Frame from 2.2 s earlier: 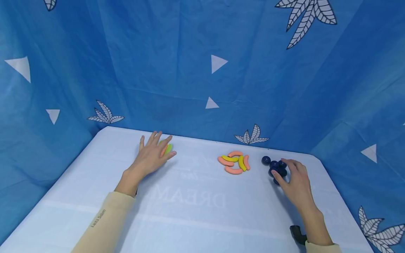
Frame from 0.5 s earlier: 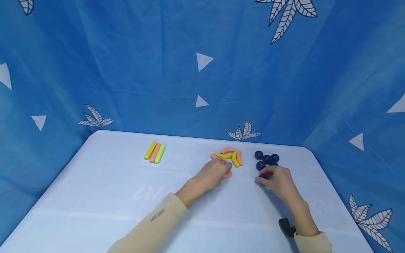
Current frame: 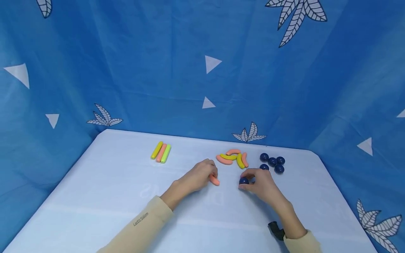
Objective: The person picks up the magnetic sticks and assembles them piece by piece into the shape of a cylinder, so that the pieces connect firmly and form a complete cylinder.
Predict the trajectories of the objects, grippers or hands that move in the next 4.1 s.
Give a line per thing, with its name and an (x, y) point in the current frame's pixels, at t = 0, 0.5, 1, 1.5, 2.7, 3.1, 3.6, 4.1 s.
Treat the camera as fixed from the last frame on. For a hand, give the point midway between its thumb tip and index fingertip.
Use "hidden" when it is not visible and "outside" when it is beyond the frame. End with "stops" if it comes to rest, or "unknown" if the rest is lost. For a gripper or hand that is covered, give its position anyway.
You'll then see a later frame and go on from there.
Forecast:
pink curved magnetic stick: (214, 181) (207, 179) (204, 175) (204, 175) (203, 175) (203, 174) (207, 175) (208, 176)
dark blue magnetic ball: (244, 182) (215, 180) (210, 184) (209, 184) (205, 188) (201, 189) stops
dark blue magnetic ball: (264, 167) (264, 167) (264, 167) (264, 167) (256, 167) (241, 172) (218, 173) (215, 174)
left hand: (212, 179) (207, 171) (203, 174) (202, 174) (204, 175) (204, 177) (208, 178) (209, 180)
right hand: (240, 184) (211, 183) (205, 187) (204, 188) (256, 170) (240, 175) (219, 173) (218, 170)

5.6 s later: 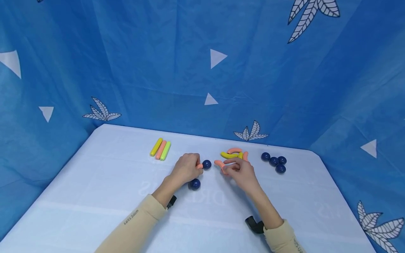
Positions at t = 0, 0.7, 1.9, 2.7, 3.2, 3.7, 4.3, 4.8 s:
pink curved magnetic stick: (199, 167) (199, 183) (193, 187) stops
pink curved magnetic stick: (220, 164) (220, 173) (211, 170) (209, 170) (209, 169) (210, 170) (207, 168) (204, 167)
dark blue magnetic ball: (195, 184) (204, 192) (200, 192) (200, 194) (201, 193) (201, 194) (204, 193) (205, 192)
dark blue magnetic ball: (281, 169) (281, 169) hidden (262, 167) (222, 180) (219, 179) (217, 176) (214, 173)
left hand: (199, 171) (203, 175) (207, 169) (205, 171) (205, 170) (207, 171) (203, 170) (200, 171)
right hand: (224, 166) (220, 175) (270, 160) (260, 169) (219, 181) (215, 179) (231, 165) (233, 172)

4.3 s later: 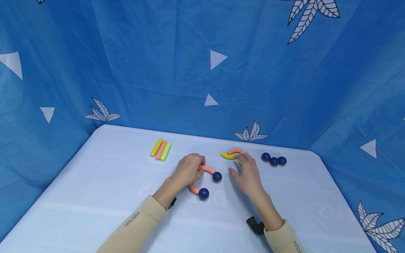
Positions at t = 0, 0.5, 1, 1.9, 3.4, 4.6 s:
pink curved magnetic stick: (193, 188) (193, 189) (196, 191) (198, 189) (206, 186) (205, 192)
pink curved magnetic stick: (207, 169) (204, 168) (203, 167) (201, 166) (199, 163) (196, 168)
yellow curved magnetic stick: (240, 162) (239, 162) (236, 170) (220, 177) (219, 168) (218, 170)
dark blue magnetic ball: (204, 193) (205, 193) (210, 193) (212, 190) (220, 180) (218, 186)
dark blue magnetic ball: (217, 176) (214, 174) (213, 170) (212, 167) (208, 161) (208, 164)
left hand: (203, 170) (200, 172) (199, 171) (198, 169) (196, 169) (169, 154)
right hand: (231, 165) (233, 172) (237, 175) (221, 176) (211, 176) (215, 173)

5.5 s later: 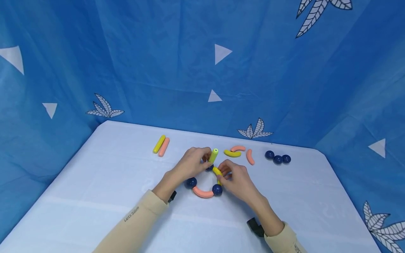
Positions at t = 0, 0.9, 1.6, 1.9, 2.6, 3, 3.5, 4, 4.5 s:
pink curved magnetic stick: (202, 194) (201, 199) (201, 198) (203, 187) (203, 183) (203, 183) (203, 183) (201, 184) (197, 183)
pink curved magnetic stick: hidden (204, 173) (206, 173) (214, 167) (216, 165) (216, 165) (216, 165) (217, 168) (218, 171)
yellow curved magnetic stick: (218, 174) (224, 190) (224, 192) (225, 189) (225, 188) (225, 188) (225, 188) (225, 190) (219, 195)
dark blue magnetic ball: (217, 190) (216, 202) (215, 202) (215, 194) (213, 191) (213, 191) (213, 191) (210, 194) (204, 194)
dark blue magnetic ball: (191, 182) (195, 183) (196, 181) (202, 172) (206, 169) stops
dark blue magnetic ball: (209, 167) (217, 175) (219, 175) (226, 171) (228, 171) (228, 172) (227, 174) (228, 177) (226, 183)
lime green straight magnetic stick: (213, 156) (223, 166) (225, 166) (232, 164) (234, 162) (234, 165) (234, 164) (234, 168) (233, 175)
pink straight magnetic stick: (164, 147) hidden (178, 146) (190, 148) (207, 157) (207, 157) (206, 157) (207, 158) (209, 159)
left hand: (212, 164) (169, 144) (174, 151) (190, 150) (207, 168) (207, 170) stops
right hand: (218, 176) (215, 176) (216, 178) (222, 174) (225, 173) (225, 175) (247, 161) (281, 161) (281, 162)

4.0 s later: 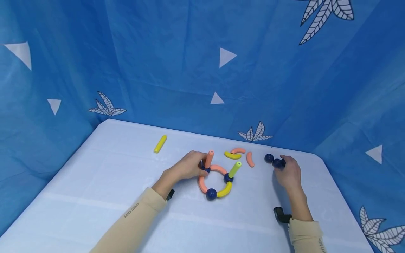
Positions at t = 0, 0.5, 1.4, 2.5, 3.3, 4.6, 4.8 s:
pink curved magnetic stick: (202, 184) (198, 183) (199, 181) (205, 164) (194, 175) stops
yellow curved magnetic stick: (225, 191) (220, 195) (219, 196) (214, 181) (211, 188) stops
dark blue magnetic ball: (211, 194) (205, 194) (204, 194) (203, 173) (197, 185) (200, 188) (200, 188)
dark blue magnetic ball: (205, 167) (206, 169) (207, 169) (216, 158) (205, 161) stops
lime green straight magnetic stick: (235, 169) (234, 176) (233, 176) (227, 166) (220, 169) (227, 168) (227, 169)
pink straight magnetic stick: (209, 159) (211, 160) (211, 160) (223, 149) (211, 154) (205, 153) (205, 152)
yellow straight magnetic stick: (161, 143) (161, 143) (164, 142) (208, 155) (200, 175) stops
left hand: (209, 172) (209, 172) (161, 144) (207, 160) (211, 162) (206, 163) (206, 163)
right hand: (280, 164) (280, 165) (232, 178) (223, 177) (217, 177) (225, 175) (241, 163)

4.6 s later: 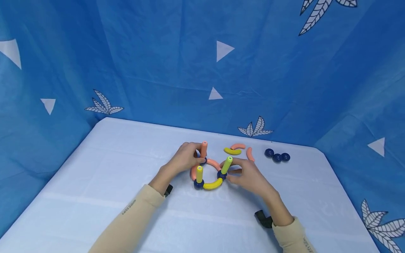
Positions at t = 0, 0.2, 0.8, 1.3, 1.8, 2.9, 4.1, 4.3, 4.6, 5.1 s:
dark blue magnetic ball: (277, 157) (277, 157) (277, 158) (275, 159) (237, 142) (206, 140) stops
dark blue magnetic ball: (269, 153) (269, 153) (269, 153) (269, 153) (269, 153) (269, 153) (252, 147) (240, 146) (230, 153) (231, 155)
right hand: (225, 172) (241, 159) (276, 157) (273, 158) (237, 141) (218, 137) (251, 146) (239, 143) (229, 151) (235, 141)

